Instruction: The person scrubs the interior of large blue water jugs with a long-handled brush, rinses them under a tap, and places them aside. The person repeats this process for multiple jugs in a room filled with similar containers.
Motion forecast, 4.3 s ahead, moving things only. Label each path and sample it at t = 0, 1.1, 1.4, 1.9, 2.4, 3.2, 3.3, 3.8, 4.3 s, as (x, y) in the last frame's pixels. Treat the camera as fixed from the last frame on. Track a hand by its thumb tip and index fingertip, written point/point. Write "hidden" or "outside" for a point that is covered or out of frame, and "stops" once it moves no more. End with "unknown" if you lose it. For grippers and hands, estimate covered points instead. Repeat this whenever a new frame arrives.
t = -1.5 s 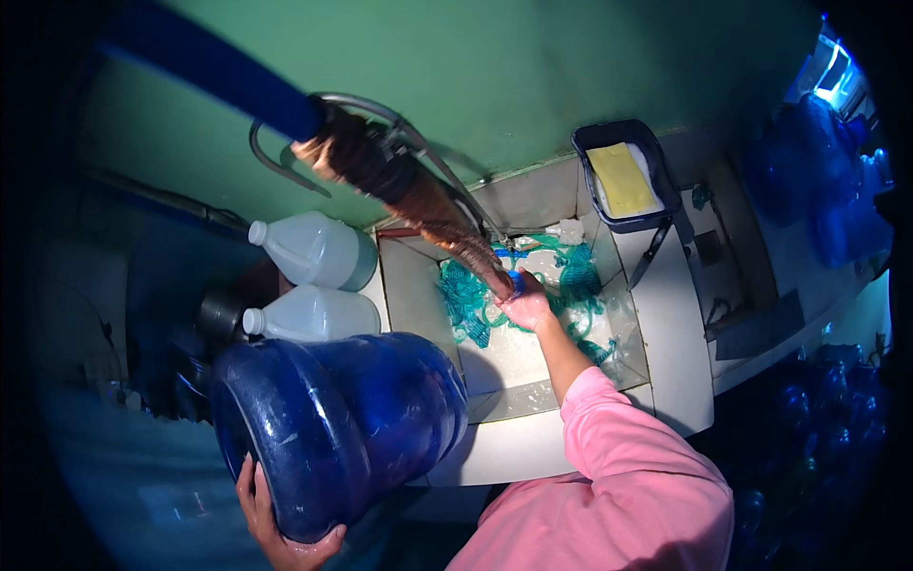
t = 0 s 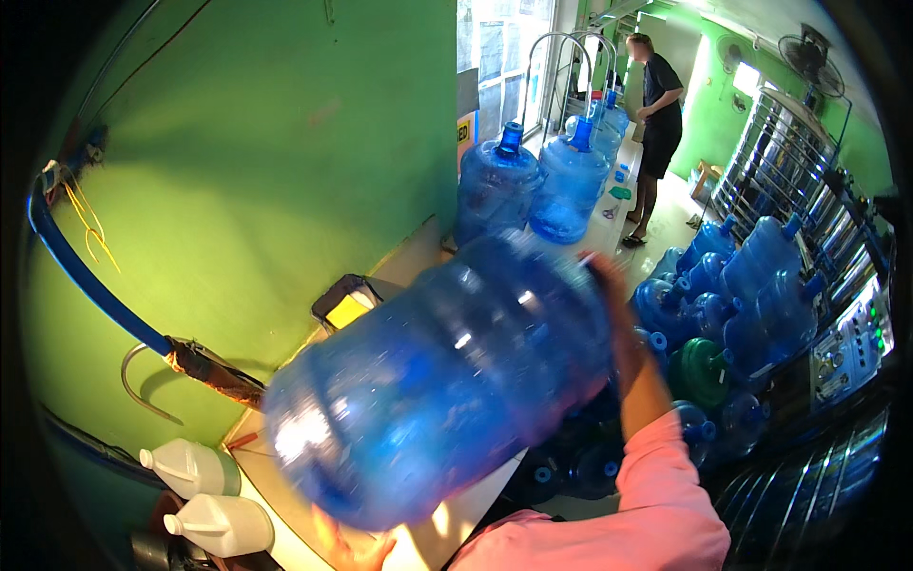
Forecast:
large blue water jug: (442, 378) (562, 233) stops
large blue water jug: hidden (638, 367) (659, 324) (511, 427) (320, 503) (343, 458) (343, 460) (362, 455) (362, 469)
yellow sponge cloth: (349, 308) (349, 308) (349, 308) (349, 308) (349, 308) (354, 317) (359, 316) (351, 400) (366, 423)
small blue jug cap: hidden hidden hidden hidden (310, 476) (337, 450) (329, 456) (364, 440) (378, 462)
left hand: (391, 530)/(317, 492) (424, 503)/(400, 477) (436, 495)/(414, 473) (390, 530)/(365, 513) (339, 494)/(317, 468) (358, 448)/(327, 443) (354, 455)/(316, 448) (383, 446)/(345, 439) (394, 463)/(369, 449)
right hand: (595, 255)/(580, 253) (640, 353)/(650, 350) (712, 296)/(716, 266) unknown

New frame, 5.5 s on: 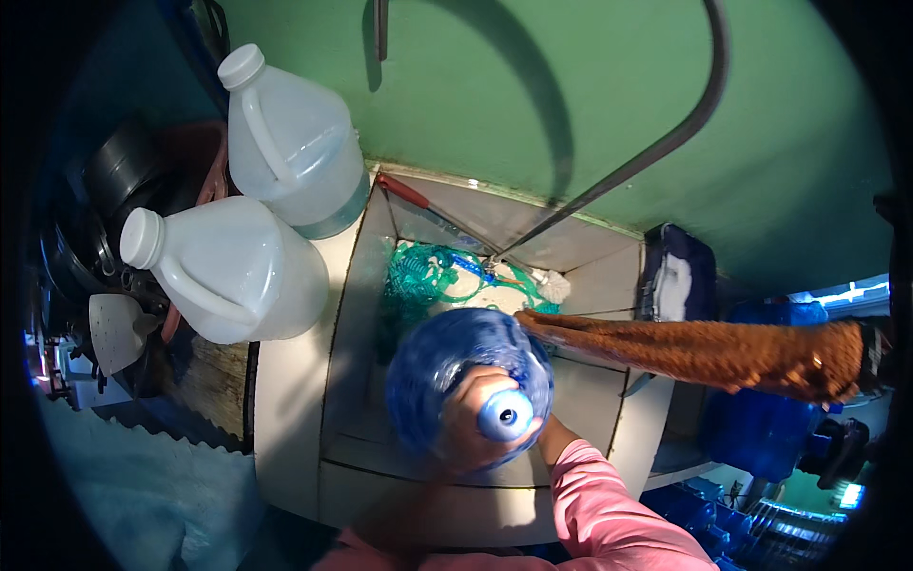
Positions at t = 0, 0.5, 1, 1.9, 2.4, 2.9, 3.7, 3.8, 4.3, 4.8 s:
large blue water jug: (468, 388) (479, 389) (454, 447) (486, 364) (483, 355) (487, 368) (484, 355) (485, 350) (523, 397) (509, 385)
yellow sponge cloth: hidden (523, 408) (580, 365) (674, 277) stops
blue hose with brown cloth-wrapped end: (728, 354) (728, 354) (728, 354) (751, 343) (772, 373) (723, 309) (645, 262) (665, 309) (730, 321) (762, 380)
small blue jug cap: (506, 415) (495, 347) (109, 370) hidden hidden hidden hidden hidden (489, 309) (516, 353)
left hand: (538, 397)/(516, 358) (532, 399)/(518, 368) (120, 451)/(124, 400) (525, 346)/(506, 312) (452, 358)/(438, 315) (456, 318)/(453, 291) (487, 335)/(474, 290) (493, 336)/(481, 292) (564, 363)/(552, 337) (526, 378)/(518, 322)
right hand: (505, 361)/(488, 365) (519, 414)/(528, 392) (589, 385)/(563, 372) (480, 321)/(494, 313) (433, 325)/(433, 324) (491, 338)/(501, 330) (454, 336)/(463, 326) (453, 351)/(466, 341) (604, 358)/(604, 347) (514, 370)/(524, 336)

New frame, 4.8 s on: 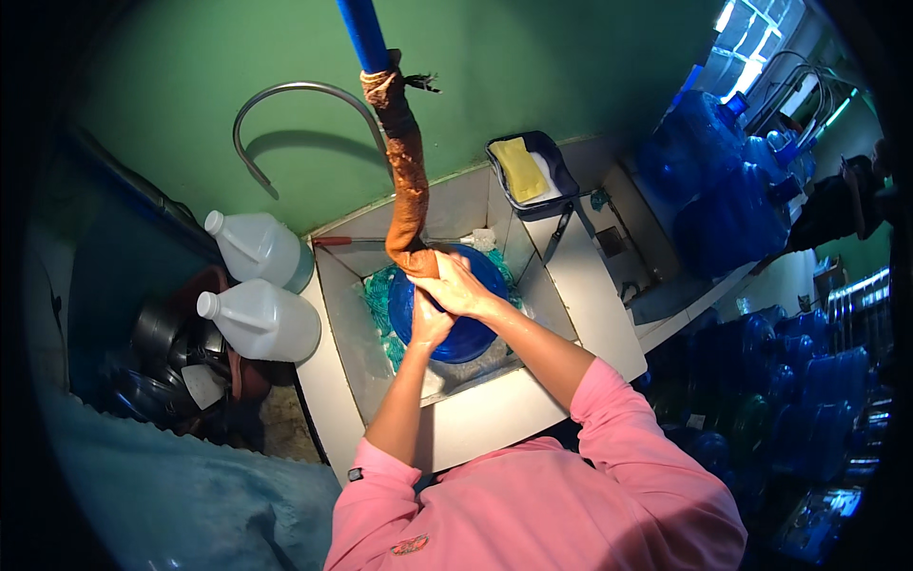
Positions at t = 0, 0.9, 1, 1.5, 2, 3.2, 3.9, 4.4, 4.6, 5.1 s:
large blue water jug: (448, 304) (464, 305) (461, 303) (432, 274) (452, 315) (452, 301) stops
blue hose with brown cloth-wrapped end: (408, 174) (375, 183) (384, 181) (402, 151) (382, 176) (418, 165) (418, 167) (417, 165) (417, 165) (426, 158)
small blue jug cap: (468, 295) (533, 325) stops
left hand: (452, 292)/(428, 264) (429, 241)/(428, 240) (433, 244)/(426, 234) (442, 200)/(425, 183) (421, 243)/(423, 240) (442, 239)/(433, 229) (441, 231)/(429, 227) (444, 229)/(429, 226) (445, 228)/(430, 225) (449, 256)/(440, 240)
right hand: (414, 279)/(417, 262) (403, 305)/(398, 281) (405, 278)/(411, 250) (382, 240)/(382, 218) (395, 287)/(402, 267) (422, 262)/(429, 248) (421, 260)/(428, 248) (421, 258)/(427, 244) (421, 257)/(427, 242) (434, 276)/(435, 259)

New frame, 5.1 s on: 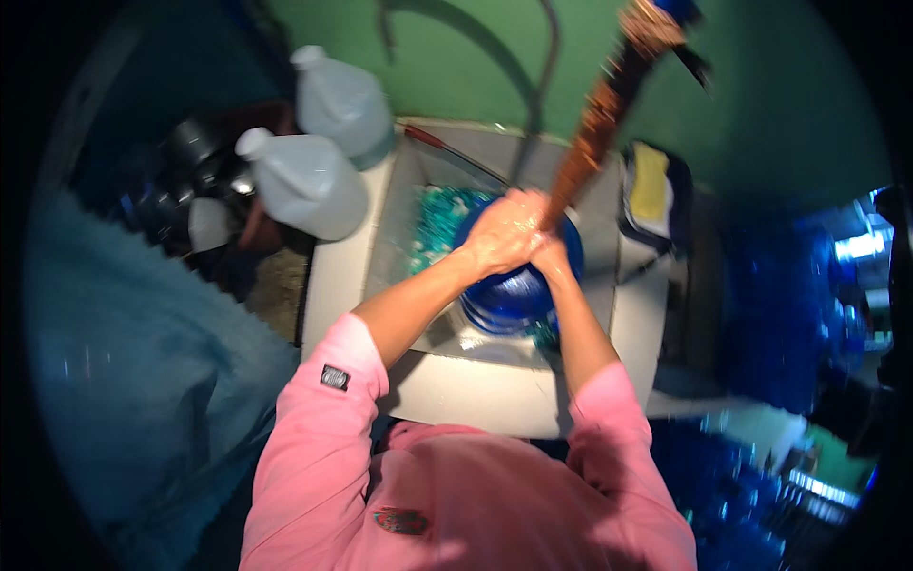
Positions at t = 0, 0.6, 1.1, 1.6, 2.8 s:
large blue water jug: (515, 268) (564, 322) (534, 242) (352, 158) (430, 249)
left hand: (540, 225)/(540, 203) (437, 302)/(426, 250) (345, 276)/(352, 214) unknown
right hand: (509, 232)/(519, 215) (771, 355)/(781, 316) (743, 301)/(733, 282) (495, 255)/(480, 252) (514, 285)/(491, 290)

